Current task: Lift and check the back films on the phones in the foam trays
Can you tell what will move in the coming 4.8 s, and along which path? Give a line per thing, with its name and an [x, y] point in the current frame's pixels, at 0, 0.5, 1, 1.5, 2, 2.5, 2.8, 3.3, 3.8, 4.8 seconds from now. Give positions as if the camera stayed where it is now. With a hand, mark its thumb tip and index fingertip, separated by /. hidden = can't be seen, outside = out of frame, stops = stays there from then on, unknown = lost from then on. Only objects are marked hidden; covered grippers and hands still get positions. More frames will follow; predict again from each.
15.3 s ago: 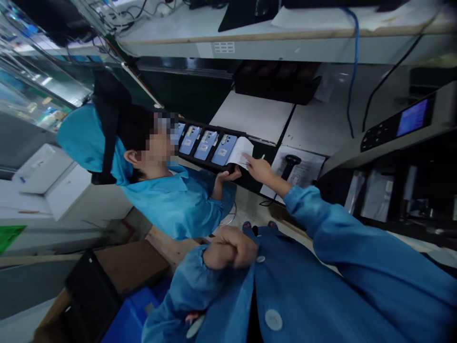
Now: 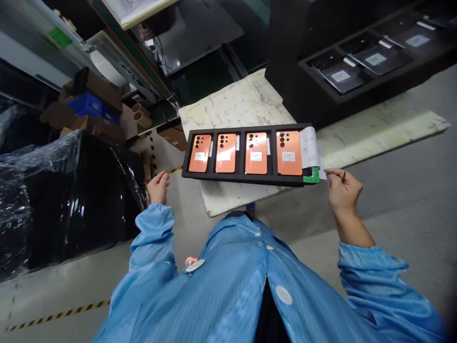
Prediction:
black foam tray of orange phones: [244, 154] [244, 157] [258, 151] stops
orange phone: [200, 153] [201, 156] [212, 164] [212, 160] [212, 160] [214, 160] [205, 154] [189, 146] [191, 155] [212, 165]
thin dark pry tool: [341, 176] [346, 197] [314, 126] [292, 150] [291, 150] [285, 148] [255, 164] [225, 189] [223, 198] [207, 121]
clear back film: hidden hidden hidden hidden hidden hidden [206, 155] [198, 147] [199, 155] [217, 150]
left hand: [168, 175]/[166, 173] [190, 170]/[196, 174] [198, 194]/[199, 194] [222, 179]/[213, 172] [226, 177]/[207, 162] [222, 169]/[213, 167] [206, 159]/[208, 160] [180, 153]/[211, 139] [175, 163]/[207, 142] [190, 172]/[232, 160]
right hand: [331, 176]/[325, 170] [331, 191]/[329, 190] [301, 133]/[295, 133] [281, 148]/[276, 152] [278, 150]/[271, 151] [271, 148]/[262, 150] [243, 159]/[233, 159] [211, 187]/[204, 175] [203, 181]/[212, 183] [199, 133]/[210, 137]

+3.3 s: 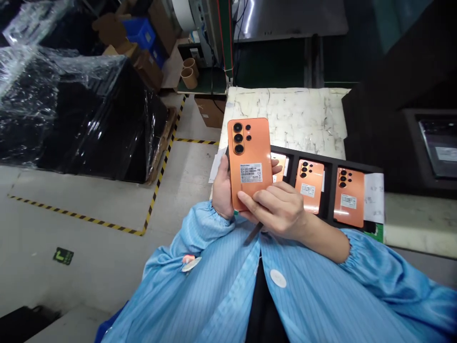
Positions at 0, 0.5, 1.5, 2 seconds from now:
orange phone: [250, 164] [246, 174] [263, 198] [265, 193]
thin dark pry tool: [258, 227] [255, 241] [271, 131] [275, 132]
clear back film: [250, 160] [246, 168] [262, 168] [266, 163]
left hand: [227, 156]/[269, 159] [215, 163]/[263, 160] [225, 179]/[275, 191] [229, 173]/[276, 186]
right hand: [242, 211]/[242, 196] [241, 207]/[247, 210] [255, 140]/[262, 150] [259, 137]/[265, 151]

